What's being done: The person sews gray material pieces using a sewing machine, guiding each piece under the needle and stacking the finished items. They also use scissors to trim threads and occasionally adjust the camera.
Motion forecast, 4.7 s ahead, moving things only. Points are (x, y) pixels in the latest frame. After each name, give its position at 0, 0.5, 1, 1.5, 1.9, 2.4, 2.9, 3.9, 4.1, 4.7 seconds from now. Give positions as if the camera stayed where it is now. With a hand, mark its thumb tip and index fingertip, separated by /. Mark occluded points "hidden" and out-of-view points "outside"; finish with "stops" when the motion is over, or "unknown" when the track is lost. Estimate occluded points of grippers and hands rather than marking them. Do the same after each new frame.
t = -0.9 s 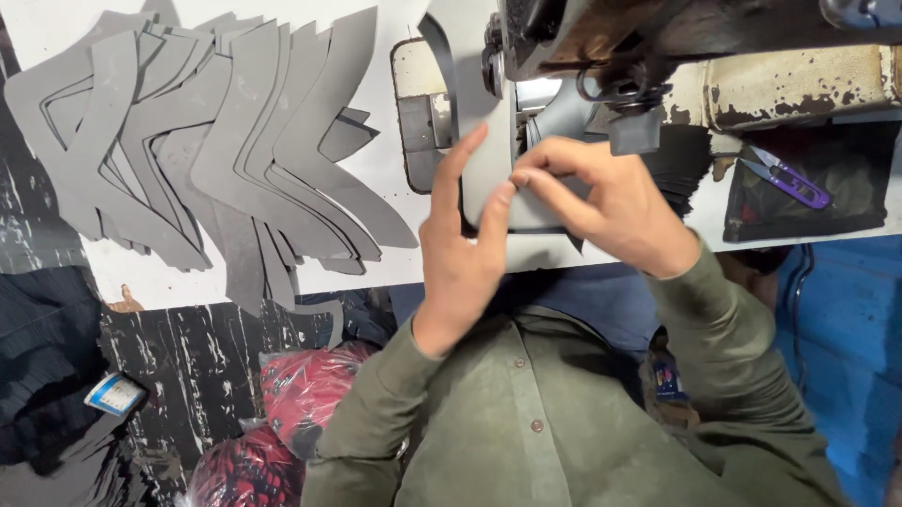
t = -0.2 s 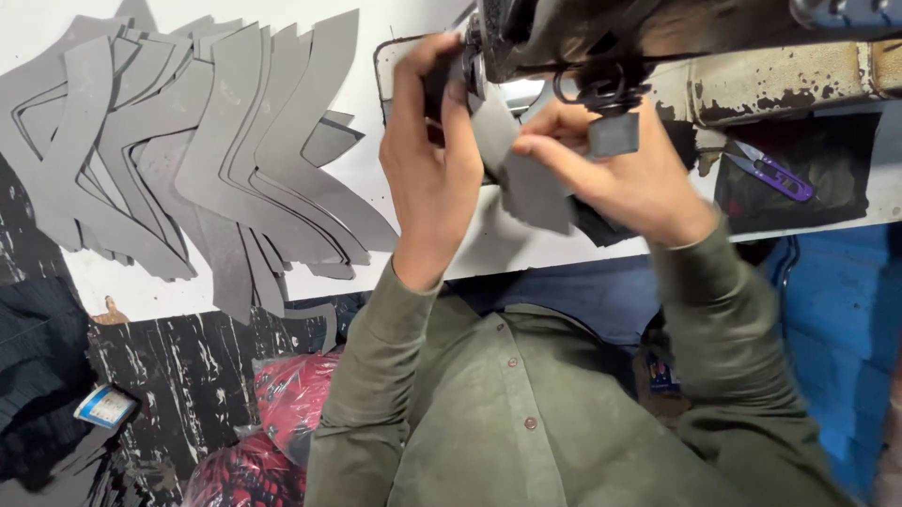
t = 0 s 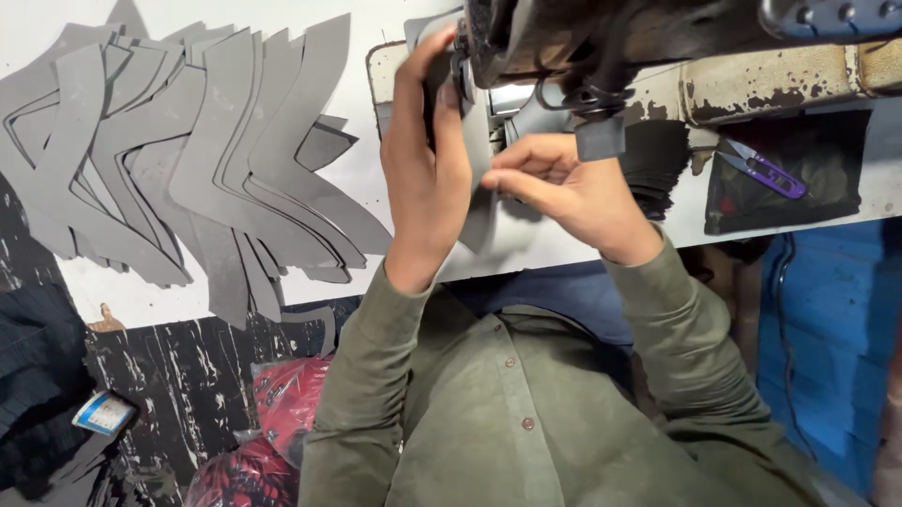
gray angled piece with black backing: (476, 134) (461, 127) (471, 97) (462, 38) (462, 38) (462, 38) (462, 38) hidden hidden hidden
gray boomerang-shaped piece: (197, 158) (197, 158) (197, 158) (197, 158) (227, 134) (405, 199) (465, 275) (457, 193) (460, 187) (469, 160)
black angled leather piece: (545, 106) (545, 106) (545, 106) (552, 127) (570, 121) (439, 227) (449, 285) (426, 120) (429, 121) (422, 72)
left hand: (449, 90)/(443, 44) (456, 149)/(444, 93) (459, 92)/(457, 72) (361, 93)/(365, 81) (229, 158)/(203, 156) (397, 228)/(402, 218) (440, 191)/(475, 166) (464, 105)/(459, 87) (478, 113)/(460, 76) (488, 177)/(465, 124)
right hand: (498, 175)/(492, 175) (495, 162)/(488, 164) (511, 129)/(500, 134) (565, 145)/(589, 101) (587, 129)/(600, 117) (475, 227)/(466, 210) (516, 302)/(506, 295) (464, 256)/(463, 259) (472, 246)/(471, 243) (510, 201)/(506, 194)

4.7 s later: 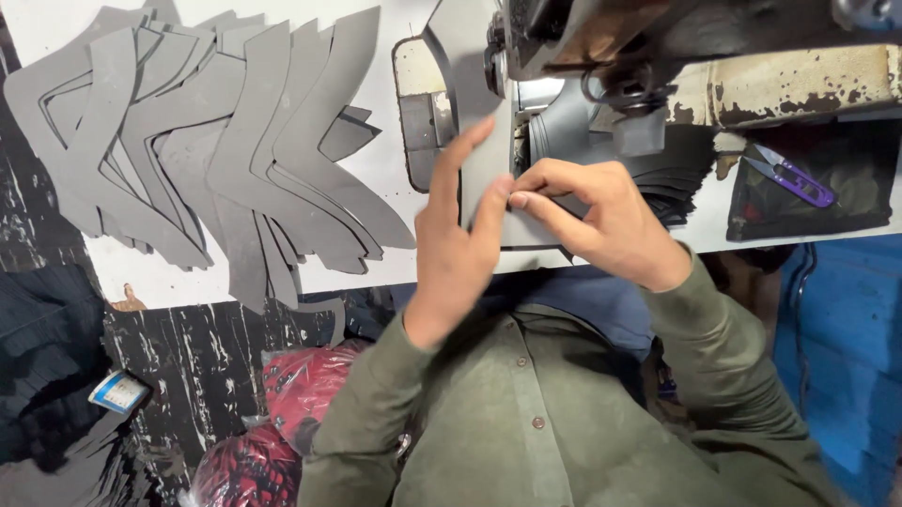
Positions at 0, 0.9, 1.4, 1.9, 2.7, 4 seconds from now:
gray boomerang-shaped piece: (486, 162) (499, 140) (484, 127) (472, 114) (473, 80) (481, 47)
black angled leather piece: (564, 130) (564, 130) (564, 130) (564, 130) (564, 130) (551, 173)
left hand: (501, 177)/(480, 123) (463, 84)/(459, 40) (467, 119)/(459, 68) (470, 128)/(457, 79) (475, 119)/(449, 97) (224, 165)/(200, 161)
right hand: (522, 201)/(518, 194) (521, 163)/(522, 159) (507, 156)/(497, 159) (508, 149)/(495, 153) (505, 160)/(489, 161) (590, 173)/(585, 161)

